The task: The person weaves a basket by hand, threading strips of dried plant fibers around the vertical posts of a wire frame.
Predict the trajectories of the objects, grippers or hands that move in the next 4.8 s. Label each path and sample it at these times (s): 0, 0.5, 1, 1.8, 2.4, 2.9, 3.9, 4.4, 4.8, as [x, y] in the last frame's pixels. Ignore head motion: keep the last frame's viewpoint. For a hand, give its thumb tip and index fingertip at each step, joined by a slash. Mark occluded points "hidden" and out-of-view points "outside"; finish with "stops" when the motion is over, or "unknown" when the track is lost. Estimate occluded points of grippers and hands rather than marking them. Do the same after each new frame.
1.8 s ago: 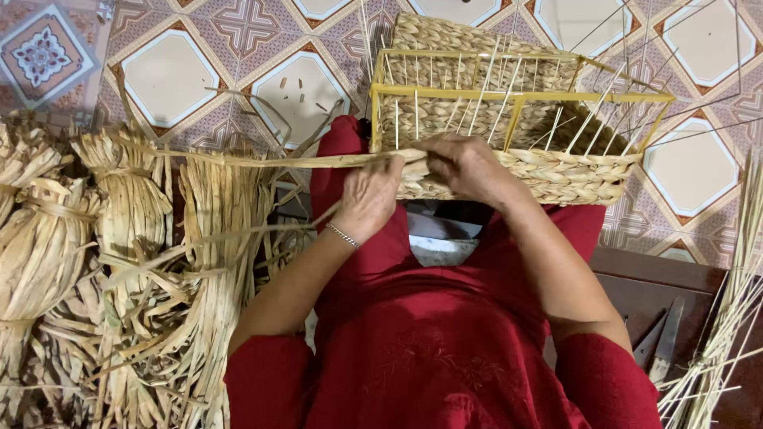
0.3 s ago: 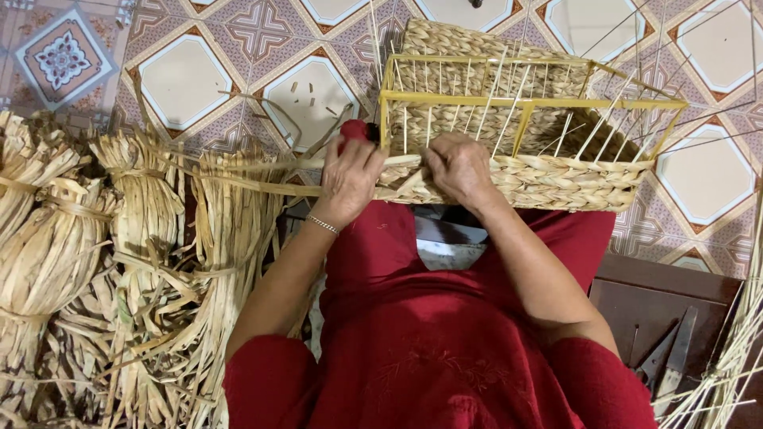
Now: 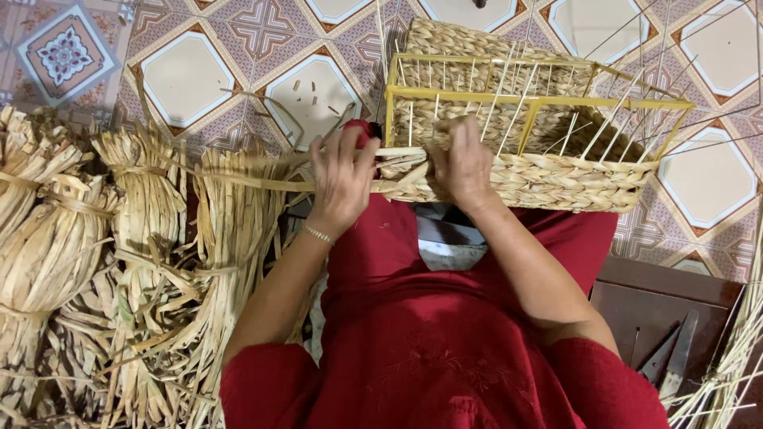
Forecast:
long dried fiber strip: [387, 154] [394, 159] [401, 170] [379, 157] [313, 167] [290, 175] [366, 168] [362, 174] [360, 178]
long dried fiber strip: [280, 185] [263, 147] [299, 115] [364, 214] [308, 230] [360, 93] [355, 62] [414, 53] [448, 61]
left hand: [368, 166]/[370, 148] [359, 152]/[369, 147] [396, 135]/[401, 121] [372, 156]/[362, 159] [390, 181]/[383, 176] [381, 161]/[386, 149] [383, 138]/[388, 128] [386, 126]/[387, 102] [375, 143]/[377, 128]
right hand: [431, 136]/[444, 126] [413, 165]/[408, 152] [420, 152]/[418, 150] [405, 144]/[416, 157] [401, 143]/[391, 145] [397, 146]/[404, 144] [402, 133]/[409, 125] [393, 150]/[389, 148] [399, 149]/[395, 140]

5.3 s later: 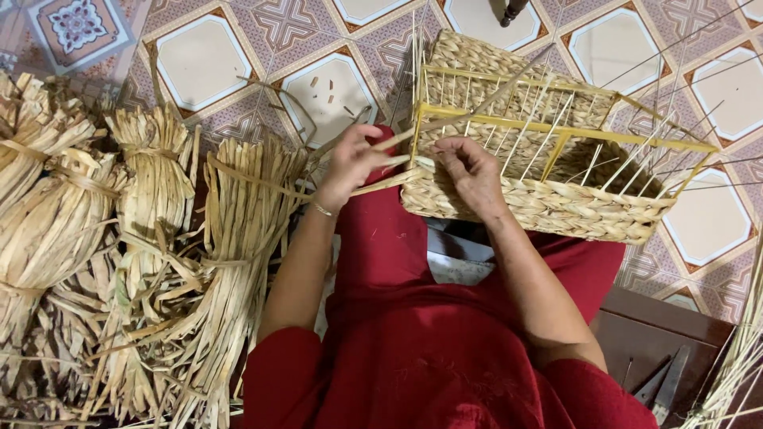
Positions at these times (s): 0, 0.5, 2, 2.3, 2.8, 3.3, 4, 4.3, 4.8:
long dried fiber strip: [376, 186] [376, 186] [514, 246] [512, 261] [502, 238] [502, 238] [502, 238] [519, 243] [551, 253]
long dried fiber strip: [459, 117] [362, 127] [368, 127] [398, 116] [401, 118] [403, 124] [409, 137] [413, 145] [468, 167]
left hand: [377, 153]/[379, 140] [343, 135]/[347, 141] [406, 142]/[393, 133] [414, 148]/[412, 132] [418, 150]/[423, 154] [415, 152]/[426, 144] [407, 157]/[412, 150] [403, 162]/[413, 152] [417, 152]/[410, 152]
right hand: [443, 151]/[437, 142] [493, 158]/[486, 152] [453, 166]/[456, 171] [444, 184]/[459, 189] [438, 139]/[428, 135] [437, 139]/[429, 138] [429, 171]/[443, 158] [461, 179]/[437, 163] [461, 190]/[473, 176]

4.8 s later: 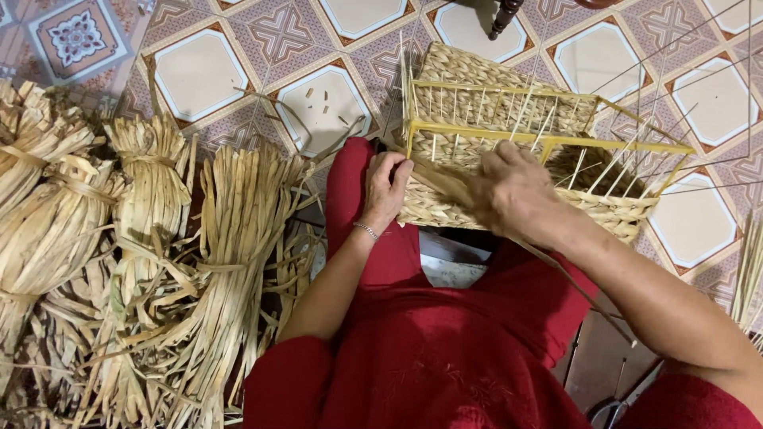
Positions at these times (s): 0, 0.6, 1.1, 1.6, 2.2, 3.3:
partly woven basket with yellow wire frame: [536, 166] [537, 167] [532, 166] [536, 172] [538, 165] [537, 181]
long dried fiber strip: [542, 256] [494, 231] [504, 237] [504, 241] [503, 245] [448, 205]
long dried fiber strip: [459, 176] [541, 206] [566, 239] [536, 216] [526, 164] [564, 211]
left hand: [411, 165]/[404, 164] [410, 164]/[406, 164] [406, 162]/[397, 155] [431, 168]/[430, 163] [435, 179]/[437, 166] [376, 178]/[374, 165]
right hand: [454, 198]/[464, 185] [548, 248]/[546, 245] [586, 259]/[587, 259] [480, 228]/[477, 206] [481, 161]/[490, 163] [462, 211]/[462, 192]

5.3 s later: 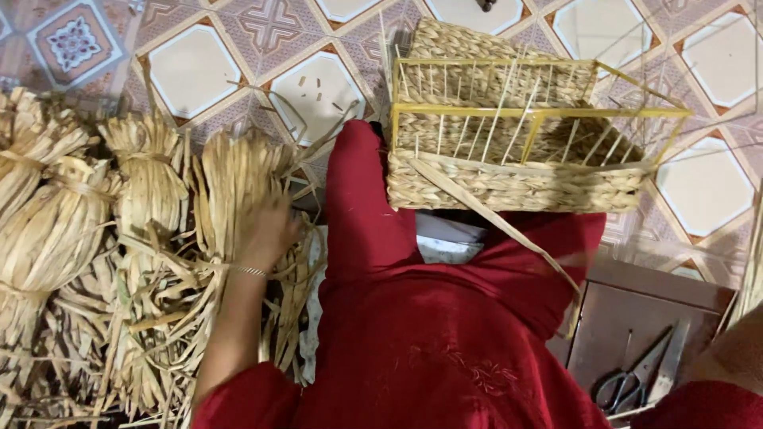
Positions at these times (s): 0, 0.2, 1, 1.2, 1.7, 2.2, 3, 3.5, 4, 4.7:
long dried fiber strip: [531, 169] [531, 169] [565, 155] [559, 169] [572, 171] [576, 108] [627, 150] stops
wide dried fiber strip: hidden [694, 82] [552, 202] [551, 205] [603, 233] [531, 228] [498, 228] [544, 245] [621, 149] [595, 182]
left hand: [302, 226]/[288, 198] [395, 173]/[393, 149] [416, 174]/[418, 171] [418, 154]/[425, 144] [430, 157]/[443, 144] [436, 181]/[420, 177] [432, 165]/[435, 164] [445, 162]/[446, 162] [458, 201]/[453, 182] [454, 172]/[447, 168]
right hand: outside [704, 104]/[711, 89] [437, 165]/[451, 162] [442, 169]/[451, 162] [485, 189]/[477, 175] [431, 142]/[446, 144] [462, 174]/[485, 173] [475, 213]/[492, 197] [464, 171]/[483, 172] [470, 173]/[492, 173]

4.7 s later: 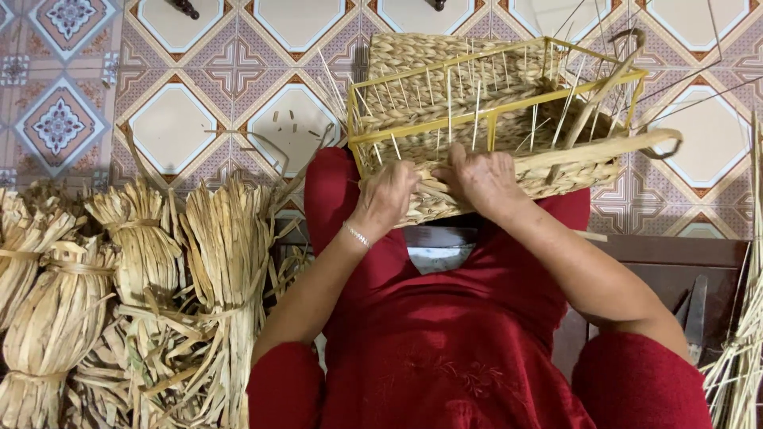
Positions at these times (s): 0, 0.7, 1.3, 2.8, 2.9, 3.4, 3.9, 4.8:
long dried fiber strip: [584, 119] [522, 181] [541, 186] [510, 242] [519, 243] [617, 180] [558, 139] [571, 163]
wide dried fiber strip: [566, 155] [536, 163] [549, 207] [558, 167] [560, 167] [540, 200] [523, 229] [486, 189]
left hand: [418, 173]/[409, 170] [404, 154]/[414, 128] [426, 165]/[433, 156] [425, 152]/[420, 142] [425, 154]/[420, 128] [433, 186]/[445, 150] [451, 181]/[445, 158] [443, 152]/[444, 131]
right hand: [437, 169]/[459, 165] [582, 212]/[602, 182] [477, 206]/[477, 196] [459, 178]/[471, 172] [463, 187]/[476, 171] [496, 173]/[519, 175] [496, 151]/[503, 142] [485, 205]/[505, 181]

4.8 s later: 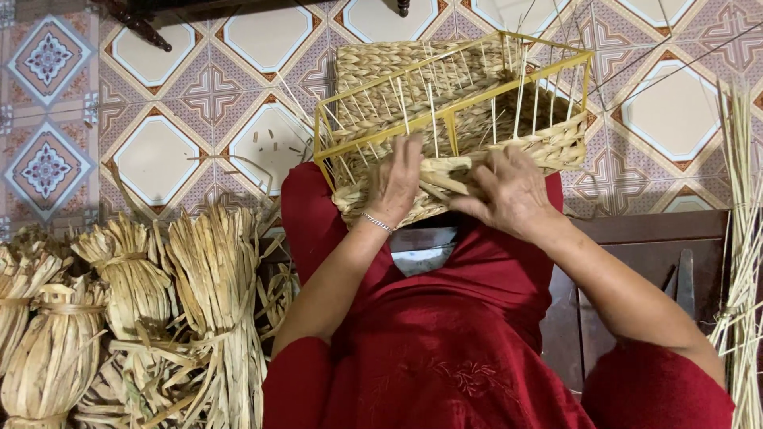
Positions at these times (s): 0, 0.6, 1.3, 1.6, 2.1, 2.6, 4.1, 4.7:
partly woven basket with yellow wire frame: [453, 133] [450, 133] [449, 130] [447, 131] [447, 133] [439, 139] [442, 139] [403, 136]
long dried fiber strip: [525, 155] [511, 176] [496, 198] [552, 188] [526, 152] [560, 153] [540, 202] [457, 206]
wide dried fiber strip: [459, 187] [582, 122] [563, 137] [546, 179] [497, 178] [457, 90] [439, 122] [390, 128]
left hand: [416, 155]/[414, 134] [439, 194]/[439, 160] [431, 177]/[427, 178] [429, 152]/[423, 148] [442, 159]/[442, 150] [428, 155]/[418, 139] [328, 187]/[304, 177] [274, 151]/[280, 153]
right hand: [459, 204]/[476, 178] [453, 162]/[462, 158] [450, 145]/[462, 126] [456, 165]/[466, 152] [496, 186]/[485, 167] [459, 147]/[456, 140] [484, 119]/[472, 121] [457, 141]/[446, 152]

